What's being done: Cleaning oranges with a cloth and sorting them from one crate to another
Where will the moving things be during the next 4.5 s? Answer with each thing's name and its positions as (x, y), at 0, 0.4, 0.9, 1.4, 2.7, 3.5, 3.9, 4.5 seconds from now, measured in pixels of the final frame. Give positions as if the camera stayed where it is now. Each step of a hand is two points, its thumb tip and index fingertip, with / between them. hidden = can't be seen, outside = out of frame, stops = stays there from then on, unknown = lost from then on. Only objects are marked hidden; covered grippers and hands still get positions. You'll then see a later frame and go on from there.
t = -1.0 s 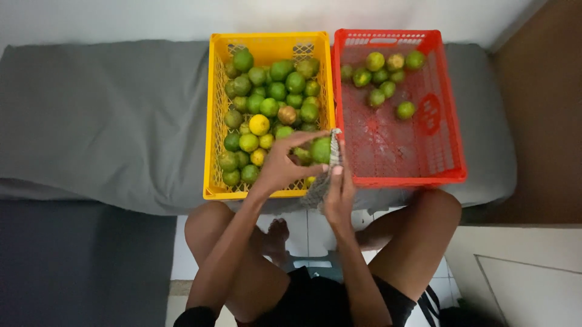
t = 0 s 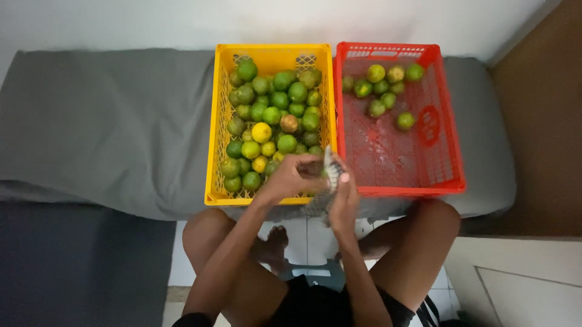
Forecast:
green orange: (325, 174) (334, 172) (325, 153) (329, 166) (341, 180) (345, 166) (348, 159) (355, 174)
grey checked cloth: (327, 185) (332, 184) (328, 179) (333, 176) (343, 188) (327, 194) (330, 195) (341, 195)
left hand: (329, 181)/(327, 161) (334, 179)/(331, 155) (330, 169)/(323, 149) (332, 183)/(329, 150) (339, 188)/(339, 161) (345, 183)/(341, 147) (344, 175)/(341, 140) (357, 190)/(355, 154)
right hand: (344, 176)/(336, 157) (352, 170)/(339, 159) (338, 173)/(342, 152) (343, 179)/(350, 151) (357, 182)/(366, 152) (362, 175)/(340, 162) (374, 179)/(346, 165) (381, 172)/(357, 156)

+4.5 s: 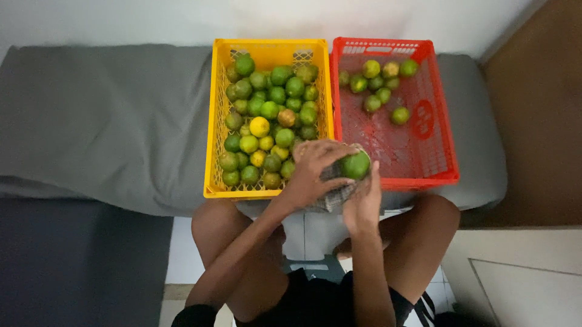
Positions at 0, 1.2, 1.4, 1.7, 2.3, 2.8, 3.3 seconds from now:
green orange: (355, 164) (348, 166) (341, 155) (339, 151) (339, 159) (332, 157) (340, 174)
grey checked cloth: (340, 186) (337, 182) (337, 182) (334, 183) (335, 184) (333, 176) (343, 179)
left hand: (356, 180)/(355, 145) (348, 182)/(345, 144) (343, 174)/(336, 138) (342, 168)/(339, 134) (341, 176)/(338, 140) (334, 175)/(334, 146) (342, 185)/(342, 150)
right hand: (380, 163)/(356, 148) (365, 169)/(362, 146) (352, 173)/(359, 146) (359, 176)/(355, 150) (359, 173)/(354, 143) (342, 189)/(339, 155) (359, 182)/(348, 154)

